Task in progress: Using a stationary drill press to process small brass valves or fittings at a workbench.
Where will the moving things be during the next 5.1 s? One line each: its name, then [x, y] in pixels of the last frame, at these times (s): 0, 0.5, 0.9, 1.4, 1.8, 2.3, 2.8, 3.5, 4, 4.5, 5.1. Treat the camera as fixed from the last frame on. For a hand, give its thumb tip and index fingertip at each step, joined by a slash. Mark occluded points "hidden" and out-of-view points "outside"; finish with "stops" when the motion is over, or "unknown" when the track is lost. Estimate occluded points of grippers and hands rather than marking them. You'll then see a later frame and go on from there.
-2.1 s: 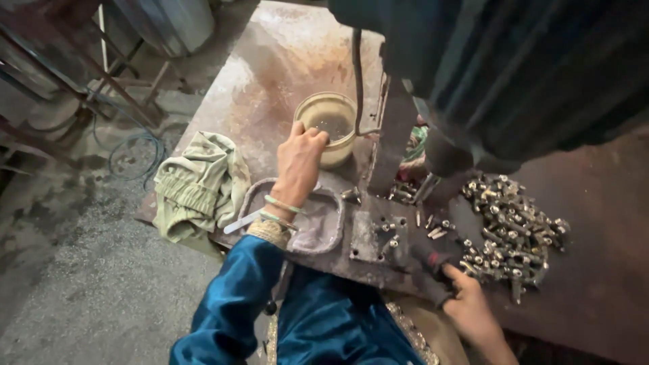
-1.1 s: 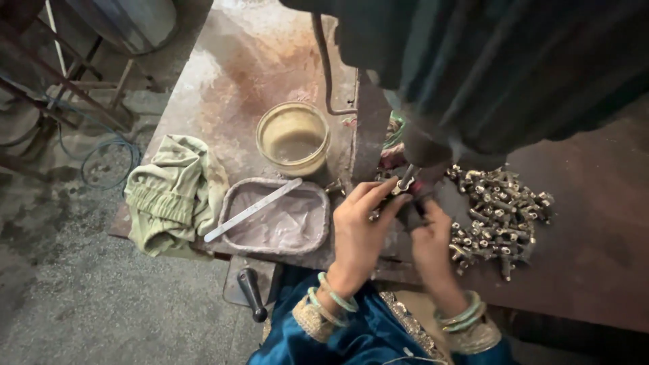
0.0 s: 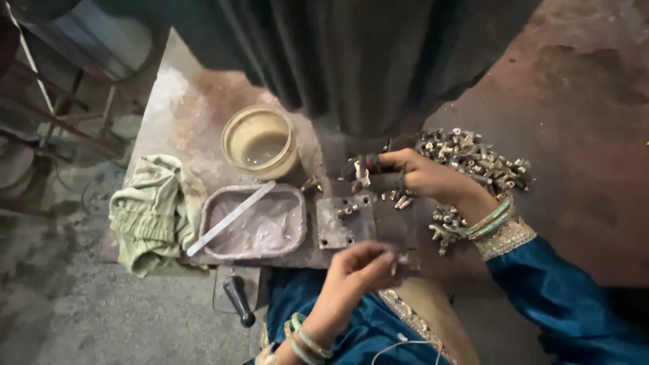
black and red holding tool: [377, 174] [378, 177] [385, 180] [389, 188] [383, 194] [374, 188] [388, 182] [387, 195] [396, 225] [366, 225] [382, 196]
small brass valve: [361, 174] [362, 175] [369, 174] [379, 179] [372, 186] [364, 179] [378, 171] [373, 181] [381, 215] [271, 158] hidden
small brass valve: [348, 210] [348, 210] [348, 210] [348, 210] [348, 210] [348, 210] [348, 210] [324, 232] hidden hidden [368, 180]
small brass valve: [398, 260] [353, 232] [329, 223] stops
small tapered metal plug: hidden [411, 229] [347, 228] [266, 227] [286, 240] [322, 248] hidden hidden hidden hidden hidden
left hand: [386, 258]/[395, 254] [347, 242]/[347, 216] [403, 247]/[401, 233] [278, 244]/[280, 236] [289, 241]/[287, 230] [333, 261]/[328, 253] [327, 229]/[323, 206] [334, 242]/[324, 220] [333, 237]/[338, 211] [273, 169]/[262, 144] [357, 198]/[341, 175]
right hand: [370, 183]/[353, 175] [375, 190]/[357, 177] [389, 194]/[376, 179] [392, 214]/[386, 187] [389, 225]/[377, 182] [372, 197]/[362, 179] [391, 198]/[389, 172] [391, 211]/[392, 185] [410, 237]/[399, 210] [390, 253]/[367, 233] [384, 215]/[372, 191]

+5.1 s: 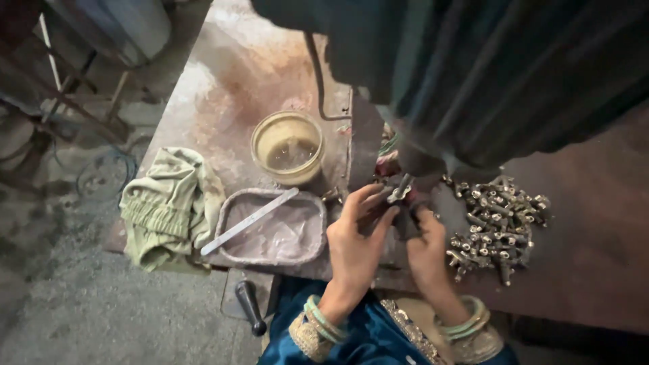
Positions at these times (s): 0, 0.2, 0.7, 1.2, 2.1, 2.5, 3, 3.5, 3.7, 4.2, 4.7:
black and red holding tool: [408, 208] [403, 197] [402, 192] [409, 186] [416, 198] [423, 196] [408, 201] [412, 201] [411, 197] [410, 199] [413, 203]
small brass valve: [362, 228] [362, 228] [362, 228] [362, 228] [362, 228] [362, 228] [362, 228] [362, 228] [362, 228] [355, 219] [351, 238]
small brass valve: hidden hidden [430, 242] [418, 239] [364, 230] stops
small tapered metal plug: hidden hidden hidden hidden hidden [305, 217] [336, 243] [363, 244] hidden hidden hidden
left hand: [392, 207]/[378, 183] [380, 237]/[383, 212] [422, 250]/[421, 230] [390, 263]/[407, 242] [348, 266]/[352, 257] [307, 246]/[310, 240] [327, 255]/[329, 246] [362, 253]/[359, 243] [356, 243]/[350, 231] [364, 236]/[354, 217] [359, 247]/[348, 224]
right hand: [408, 227]/[399, 202] [417, 215]/[413, 189] [400, 200]/[387, 196] [411, 198]/[390, 182] [426, 222]/[427, 195] [427, 219]/[424, 217] [413, 226]/[413, 189] [418, 220]/[424, 195] [422, 219]/[427, 191] [408, 212]/[402, 192] [410, 218]/[398, 195]

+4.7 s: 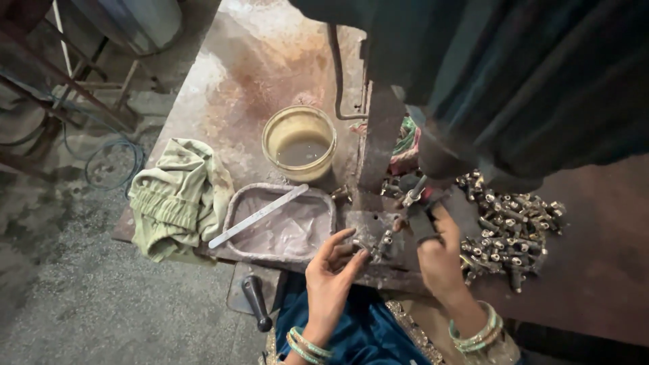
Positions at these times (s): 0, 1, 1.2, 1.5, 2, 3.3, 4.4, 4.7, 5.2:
black and red holding tool: [421, 213] [412, 256] [396, 228] [420, 225] [412, 205] [417, 199] [423, 202] [421, 202] [418, 209]
small brass valve: [411, 199] [346, 213] [322, 143] hidden hidden hidden hidden hidden hidden
small brass valve: [358, 246] [391, 223] [398, 218] [408, 211] [395, 192] [396, 190] [404, 193] stops
small brass valve: hidden hidden hidden hidden hidden [432, 289] [389, 257] [384, 254] [374, 249]
left hand: [364, 255]/[354, 231] [343, 226]/[344, 209] [325, 155]/[316, 127] [407, 240]/[401, 216] [414, 268]/[411, 256] [417, 293]/[420, 282] [394, 259]/[379, 244] [412, 249]/[420, 237] [428, 292]/[423, 275]
right hand: [417, 227]/[405, 204] [428, 284]/[411, 255] [417, 255]/[394, 231] [423, 245]/[420, 211] [409, 211]/[398, 196] [417, 212]/[396, 188] [416, 212]/[397, 198] [417, 218]/[395, 199] [437, 229]/[431, 196]

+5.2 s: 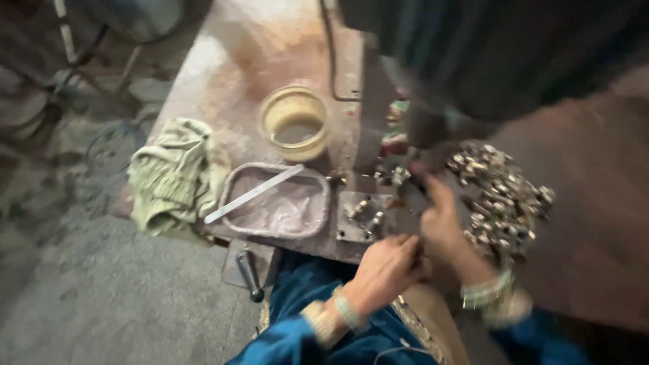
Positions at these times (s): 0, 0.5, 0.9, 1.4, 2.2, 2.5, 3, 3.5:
black and red holding tool: [414, 189] [417, 189] [411, 190] [412, 188] [409, 193] [413, 189] [411, 200] [398, 246]
small brass valve: [400, 177] [409, 174] [403, 176] [402, 175] [400, 179] [405, 173] [398, 180] [355, 198]
small tapered metal plug: hidden [306, 198] [313, 215] [361, 233] hidden hidden hidden hidden
left hand: [419, 264]/[415, 248] [309, 221]/[308, 216] [301, 215]/[305, 213] [359, 246]/[357, 235] [356, 216]/[353, 196] [353, 225]/[349, 203] [377, 195]/[395, 168] [346, 210]/[346, 194]
right hand: [432, 209]/[428, 176] [410, 199]/[409, 178] [409, 205]/[404, 176] [405, 192]/[401, 170] [409, 204]/[399, 175] [410, 192]/[400, 174] [417, 217]/[415, 191] [401, 266]/[395, 248]

